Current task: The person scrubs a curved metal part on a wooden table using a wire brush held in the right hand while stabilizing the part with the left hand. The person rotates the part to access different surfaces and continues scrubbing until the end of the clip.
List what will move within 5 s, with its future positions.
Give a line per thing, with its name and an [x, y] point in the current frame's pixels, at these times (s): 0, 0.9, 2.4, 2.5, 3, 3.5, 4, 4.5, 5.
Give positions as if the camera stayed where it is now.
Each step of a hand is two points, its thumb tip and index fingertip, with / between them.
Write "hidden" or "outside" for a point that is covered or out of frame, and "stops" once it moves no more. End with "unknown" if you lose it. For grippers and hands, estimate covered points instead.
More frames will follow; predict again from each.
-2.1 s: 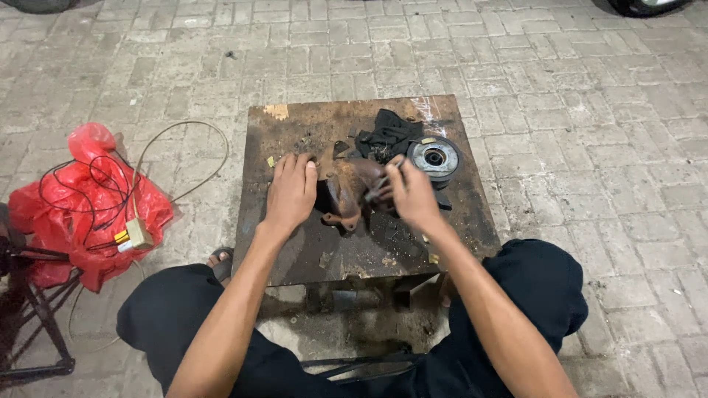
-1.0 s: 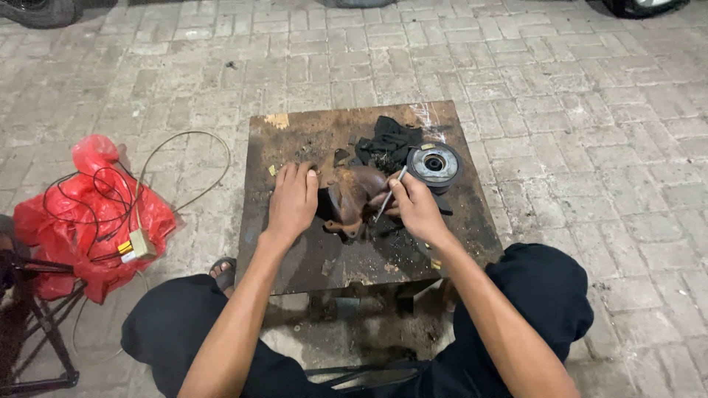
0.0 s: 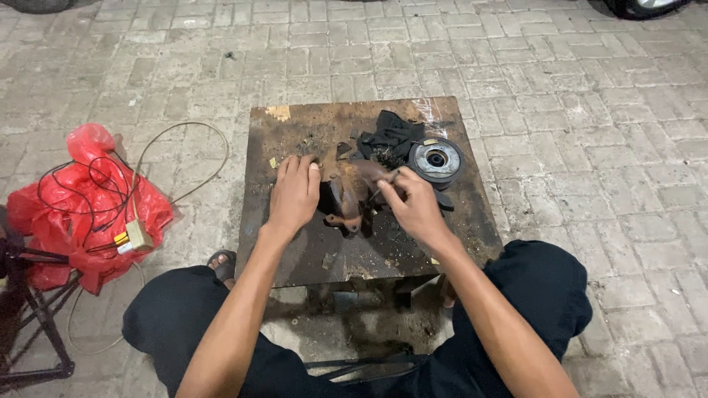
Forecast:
small thin wire brush: [383, 186] [391, 185] [399, 178] [384, 184] [396, 194] [381, 187] [396, 174] [392, 178] [386, 179]
right hand: [379, 186]/[385, 199] [386, 181]/[379, 184] [396, 173]/[379, 175] [380, 177]/[373, 185] [394, 198]/[387, 193] [383, 186]/[373, 185] [393, 175]/[383, 176] [388, 177]/[378, 178] [384, 177]/[379, 176]

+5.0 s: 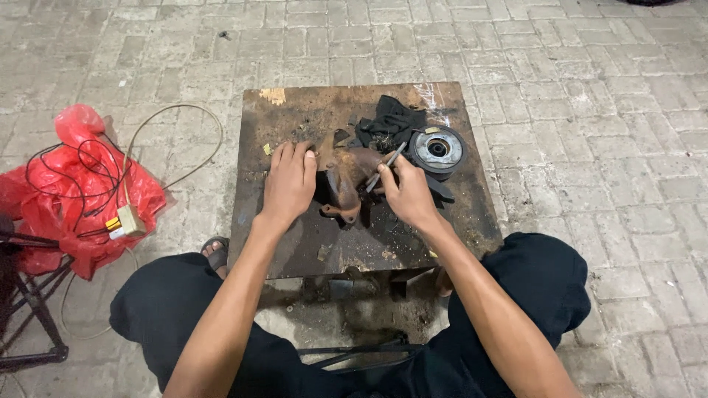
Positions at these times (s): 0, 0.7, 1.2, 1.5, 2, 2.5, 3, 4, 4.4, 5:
small thin wire brush: [386, 167] [385, 169] [379, 181] [385, 175] [389, 177] [385, 179] [381, 175] [385, 167] [389, 168] [376, 177]
right hand: [384, 164]/[379, 163] [375, 169]/[370, 168] [375, 181]/[368, 181] [380, 173]/[373, 172] [387, 177]/[381, 177] [383, 182]/[375, 184] [376, 177]/[368, 177] [377, 171]/[368, 169] [385, 169]/[375, 169] [369, 186]/[364, 179]

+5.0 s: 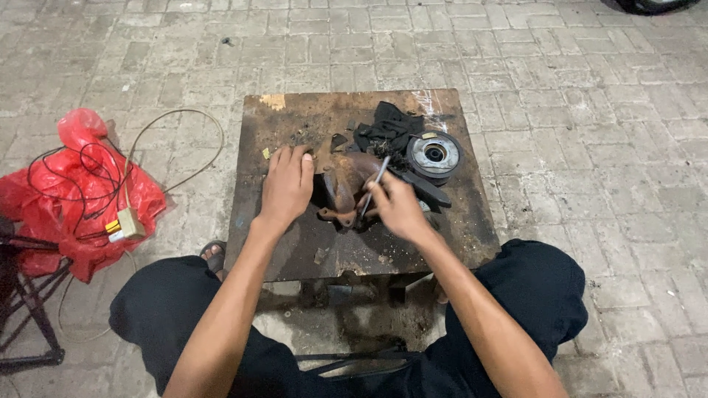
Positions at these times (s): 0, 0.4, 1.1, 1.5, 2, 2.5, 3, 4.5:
small thin wire brush: [375, 186] [381, 174] [382, 175] [395, 176] [391, 183] [384, 173] [401, 160] [379, 185]
right hand: [368, 194]/[363, 187] [375, 174]/[367, 172] [377, 173]/[367, 171] [390, 176]/[380, 173] [384, 186]/[385, 178] [376, 173]/[378, 168] [397, 158]/[391, 149] [373, 188]/[368, 186]

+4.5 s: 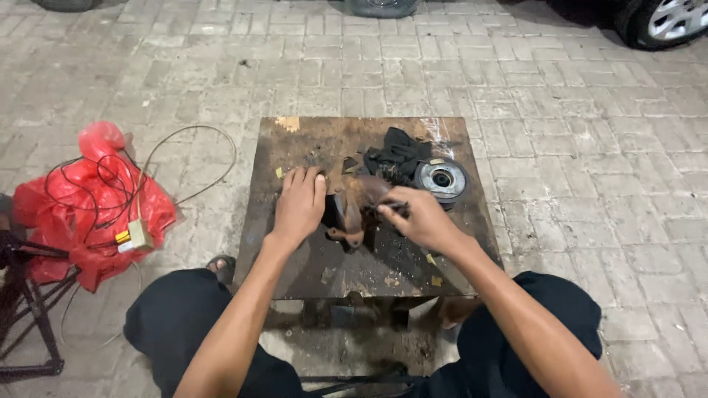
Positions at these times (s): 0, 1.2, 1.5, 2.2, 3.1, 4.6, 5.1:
small thin wire brush: [388, 206] [402, 191] [403, 191] [393, 202] [387, 207] [385, 190] [387, 195]
right hand: [382, 209]/[377, 207] [396, 189]/[389, 193] [395, 185]/[393, 200] [382, 205]/[381, 210] [380, 209]/[380, 211] [382, 198]/[392, 217] [376, 201]/[390, 215]

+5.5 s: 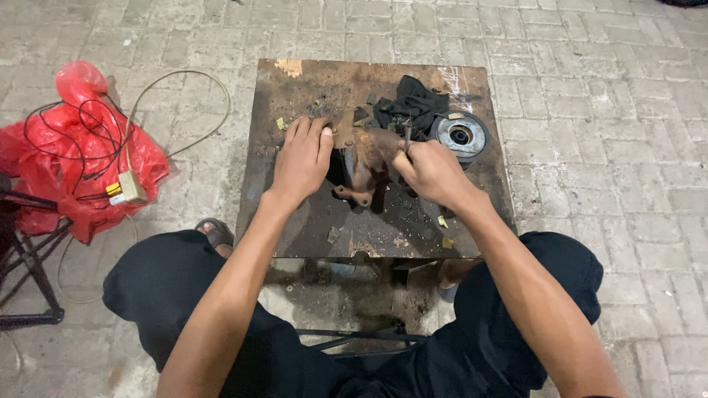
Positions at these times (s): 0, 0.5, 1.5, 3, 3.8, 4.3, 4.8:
small thin wire brush: [405, 149] [407, 137] [407, 151] [383, 144] [389, 145] [390, 140] [383, 148]
right hand: [395, 156]/[412, 177] [401, 156]/[409, 164] [395, 162]/[397, 169] [381, 159]/[387, 159] [385, 157]/[390, 163] [389, 156]/[394, 158] [377, 158]/[384, 163]

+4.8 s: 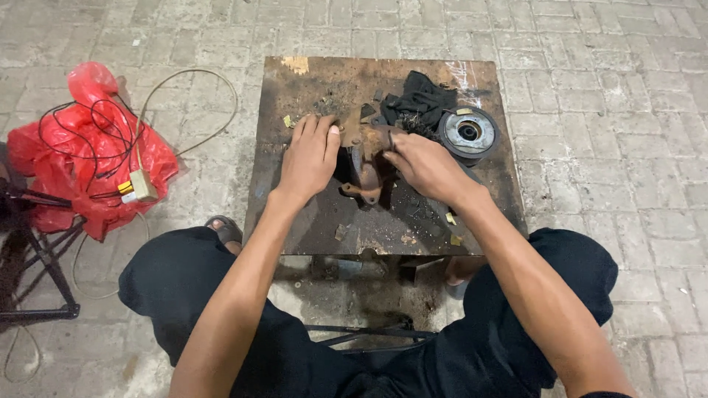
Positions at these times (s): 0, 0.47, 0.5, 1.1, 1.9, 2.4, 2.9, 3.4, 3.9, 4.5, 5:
small thin wire brush: [391, 144] [404, 139] [405, 137] [407, 136] [388, 139] [385, 151] [399, 148] [396, 140] [414, 136] [424, 128] [431, 121]
left hand: [333, 128]/[335, 119] [332, 125]/[333, 118] [332, 125]/[332, 118] [332, 126]/[333, 119] [332, 131]/[332, 121] [331, 126]/[332, 119] [332, 128]/[332, 120] [334, 128]/[333, 120] [332, 128]/[331, 119] [321, 117]/[297, 127] [326, 130]/[308, 134]
right hand: [384, 155]/[391, 159] [396, 148]/[396, 156] [394, 149]/[393, 156] [404, 153]/[408, 156] [383, 156]/[393, 165] [379, 160]/[383, 165] [398, 160]/[405, 173] [394, 163]/[394, 168] [405, 144]/[403, 153] [423, 141]/[424, 131] [428, 125]/[416, 122]

